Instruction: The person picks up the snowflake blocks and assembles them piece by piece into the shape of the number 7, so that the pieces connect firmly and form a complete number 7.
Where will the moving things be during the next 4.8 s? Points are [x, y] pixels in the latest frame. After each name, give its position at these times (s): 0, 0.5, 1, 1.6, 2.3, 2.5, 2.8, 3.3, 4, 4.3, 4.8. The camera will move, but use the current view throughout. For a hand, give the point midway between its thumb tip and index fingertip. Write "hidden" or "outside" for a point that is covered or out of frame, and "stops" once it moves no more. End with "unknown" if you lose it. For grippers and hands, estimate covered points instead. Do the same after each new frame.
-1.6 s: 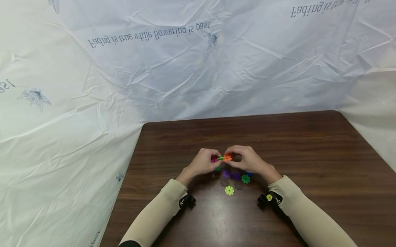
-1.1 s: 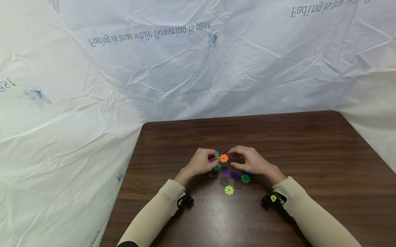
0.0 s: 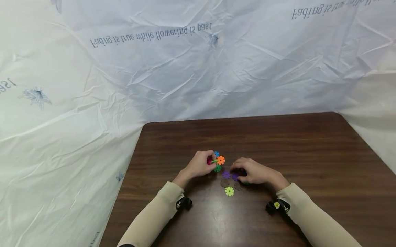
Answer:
purple snowflake block: [235, 176] [235, 176] [235, 176] [237, 177] [235, 171] [234, 167] [232, 163] [230, 162] stops
left hand: [216, 164] [219, 163] [221, 160] [222, 163] [225, 167] stops
right hand: [235, 175] [236, 177] [236, 178] [236, 178] [235, 172] [235, 168] [233, 164] [231, 163] stops

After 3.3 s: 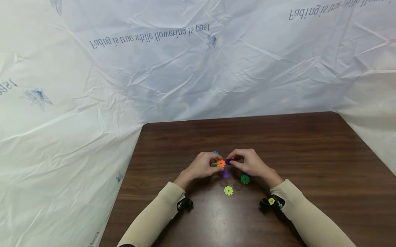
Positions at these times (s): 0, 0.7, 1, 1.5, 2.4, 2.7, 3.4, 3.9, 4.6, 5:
multicolored snowflake block chain: [215, 164] [215, 164] [214, 164] [215, 164] [217, 164] [217, 164] [217, 166] [215, 173] [213, 170] [214, 168]
purple snowflake block: [228, 161] [227, 162] [227, 162] [226, 162] [228, 162] [228, 162] [227, 162] [226, 159] [218, 154] [217, 153]
left hand: [226, 166] [226, 166] [225, 167] [226, 167] [227, 167] [228, 166] [229, 168] [227, 166] [220, 159] [221, 161]
right hand: [230, 163] [229, 163] [228, 163] [228, 163] [230, 163] [230, 162] [230, 163] [228, 158] [226, 166] [225, 173]

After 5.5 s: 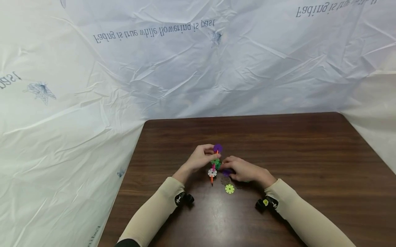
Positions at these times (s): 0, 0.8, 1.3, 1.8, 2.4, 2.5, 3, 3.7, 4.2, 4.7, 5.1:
multicolored snowflake block chain: [215, 164] [216, 163] [217, 164] [217, 164] [218, 165] [218, 165] [220, 166] stops
orange snowflake block: [217, 154] [217, 152] [217, 153] [218, 154] [220, 155] [220, 156] [222, 157] stops
purple snowflake block: [227, 173] [228, 172] [229, 169] [230, 158] [231, 145] [230, 145] [229, 143] [225, 144] [224, 145] stops
right hand: [225, 174] [225, 175] [227, 172] [230, 159] [231, 147] [231, 146] [231, 143] [228, 144] [226, 145] stops

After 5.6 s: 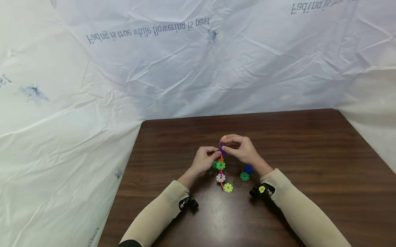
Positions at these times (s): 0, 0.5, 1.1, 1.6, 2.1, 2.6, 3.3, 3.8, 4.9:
multicolored snowflake block chain: [221, 166] [219, 167] [215, 165] [208, 166] [203, 166] [203, 166] [202, 166] [202, 166] [205, 167]
orange snowflake block: [222, 158] [220, 159] [216, 158] [210, 158] [204, 159] [204, 159] [204, 160] [205, 162] [210, 162]
purple snowflake block: [222, 152] [222, 152] [217, 152] [211, 151] [205, 153] [205, 153] [206, 154] [208, 155] [212, 155]
purple snowflake block: [222, 146] [221, 147] [217, 146] [211, 145] [206, 146] [205, 146] [207, 148] [211, 149] [217, 151]
light blue snowflake block: hidden hidden hidden [213, 151] [213, 151] [213, 151] [214, 151] [217, 150] [221, 146]
left hand: [224, 153] [223, 154] [220, 150] [214, 150] [208, 150] [207, 150] [210, 150] [213, 152] [218, 154]
right hand: [224, 147] [224, 147] [219, 145] [217, 140] [212, 144] [213, 149] [215, 151] [219, 150] [224, 144]

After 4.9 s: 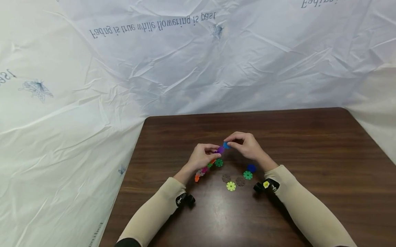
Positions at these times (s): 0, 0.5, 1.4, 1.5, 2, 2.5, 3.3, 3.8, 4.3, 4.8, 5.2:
light blue snowflake block: [226, 145] [225, 147] [225, 147] [225, 146] [224, 146] [224, 144] [221, 141] stops
right hand: [228, 143] [227, 145] [227, 145] [226, 145] [224, 143] [226, 141] [239, 147] [247, 160] [250, 167] stops

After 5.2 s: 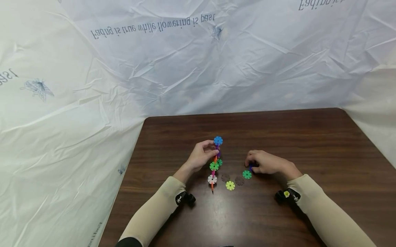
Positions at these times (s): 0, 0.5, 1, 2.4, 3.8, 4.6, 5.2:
multicolored snowflake block chain: [214, 166] [215, 166] [214, 167] [215, 170] [216, 170] [217, 173] [218, 173]
orange snowflake block: [215, 159] [216, 160] [217, 161] [218, 164] [219, 164] stops
purple snowflake block: [217, 152] [218, 153] [218, 154] [220, 159] stops
purple snowflake block: [218, 147] [219, 147] [219, 148] [222, 152] stops
light blue snowflake block: [218, 141] [219, 141] [220, 142] [223, 146] stops
dark blue snowflake block: [252, 167] [254, 169] [247, 159] [228, 137] [227, 139] [224, 141] [224, 141]
right hand: [250, 169] [253, 172] [245, 161] [231, 137] [230, 138] [227, 141] [227, 141]

